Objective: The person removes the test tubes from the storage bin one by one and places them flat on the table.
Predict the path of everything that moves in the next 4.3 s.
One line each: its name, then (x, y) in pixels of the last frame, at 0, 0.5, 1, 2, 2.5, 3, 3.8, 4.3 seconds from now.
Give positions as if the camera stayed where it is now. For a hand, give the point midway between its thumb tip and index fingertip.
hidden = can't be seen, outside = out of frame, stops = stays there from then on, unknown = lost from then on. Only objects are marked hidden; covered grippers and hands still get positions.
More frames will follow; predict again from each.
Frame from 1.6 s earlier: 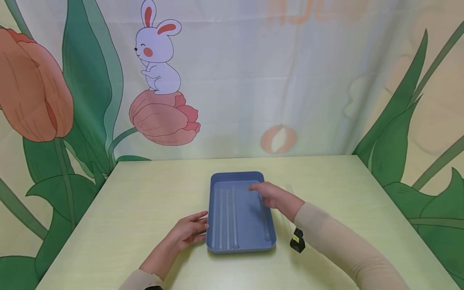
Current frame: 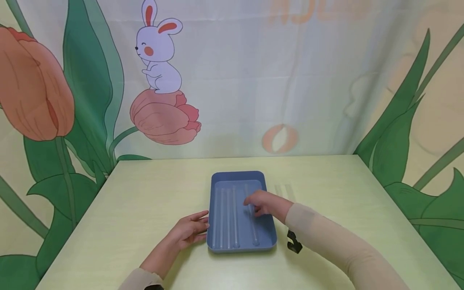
clear test tube: (252, 216) (247, 216) (241, 215) (241, 215) (241, 214) (241, 212) (243, 206) (250, 201)
right hand: (243, 193) (239, 199) (234, 199) (235, 198) (234, 197) (234, 196) (236, 190) (241, 184)

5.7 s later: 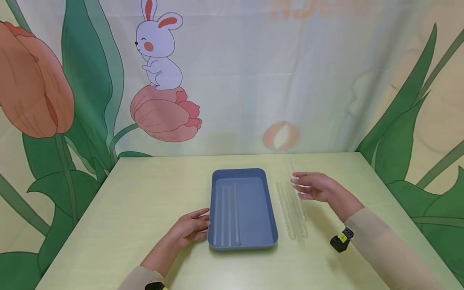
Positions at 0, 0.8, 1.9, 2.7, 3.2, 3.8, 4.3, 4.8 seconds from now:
clear test tube: (297, 190) (308, 201) (304, 209) (297, 210) (293, 210) (286, 209) stops
clear test tube: (286, 209) (286, 209) (286, 209) (283, 210) (279, 211) stops
clear test tube: (297, 209) (297, 209) (297, 209) (291, 210) (285, 210) (280, 210) stops
right hand: (281, 174) (291, 185) (289, 192) (282, 192) (278, 192) (273, 192) stops

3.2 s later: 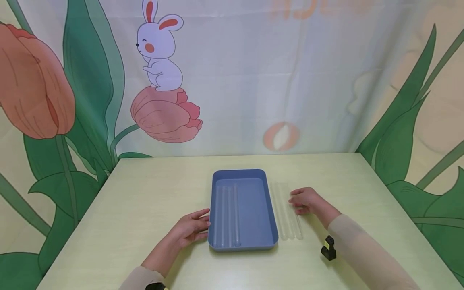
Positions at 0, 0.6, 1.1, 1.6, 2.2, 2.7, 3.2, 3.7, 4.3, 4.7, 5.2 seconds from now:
right hand: (278, 193) (274, 193) (273, 192) (272, 191) (276, 185) (283, 169) (270, 164) (249, 170) (235, 177) (233, 181) (231, 187)

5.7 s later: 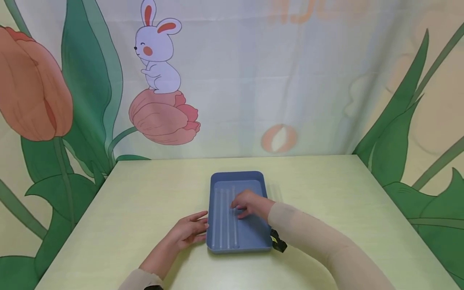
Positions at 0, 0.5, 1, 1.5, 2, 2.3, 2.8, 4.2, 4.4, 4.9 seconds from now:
clear test tube: (235, 216) (235, 217) (236, 212) (239, 206) (247, 198) (254, 195) (269, 190) (292, 205) (293, 209) (292, 211)
right hand: (227, 196) (228, 198) (229, 194) (233, 188) (239, 179) (245, 176) (258, 171) (277, 185) (277, 188) (276, 190)

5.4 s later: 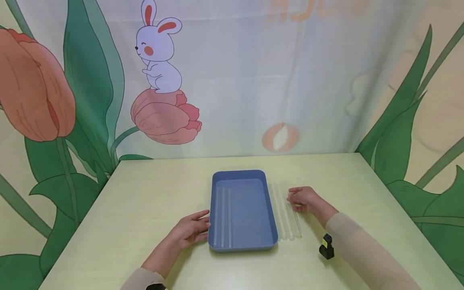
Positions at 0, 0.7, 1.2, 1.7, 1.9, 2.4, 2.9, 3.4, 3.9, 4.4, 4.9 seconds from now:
right hand: (277, 190) (276, 189) (278, 187) (278, 187) (279, 187) (284, 179) (281, 166) (265, 162) (249, 165) (237, 173) (230, 178)

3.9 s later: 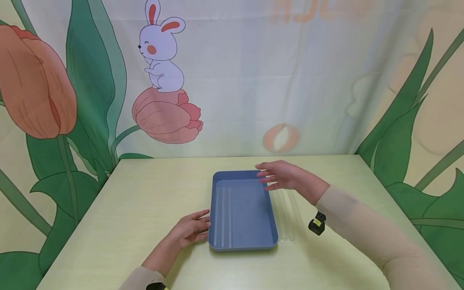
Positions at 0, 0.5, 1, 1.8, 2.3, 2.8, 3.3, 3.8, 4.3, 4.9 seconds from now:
clear test tube: (230, 217) (230, 217) (230, 217) (230, 217) (230, 217) (230, 217) (230, 217) (229, 216) (230, 211) (239, 202)
right hand: (250, 165) (237, 173) (230, 178) (227, 187) (225, 192) (226, 195) (224, 197) (224, 196) (225, 190) (231, 181)

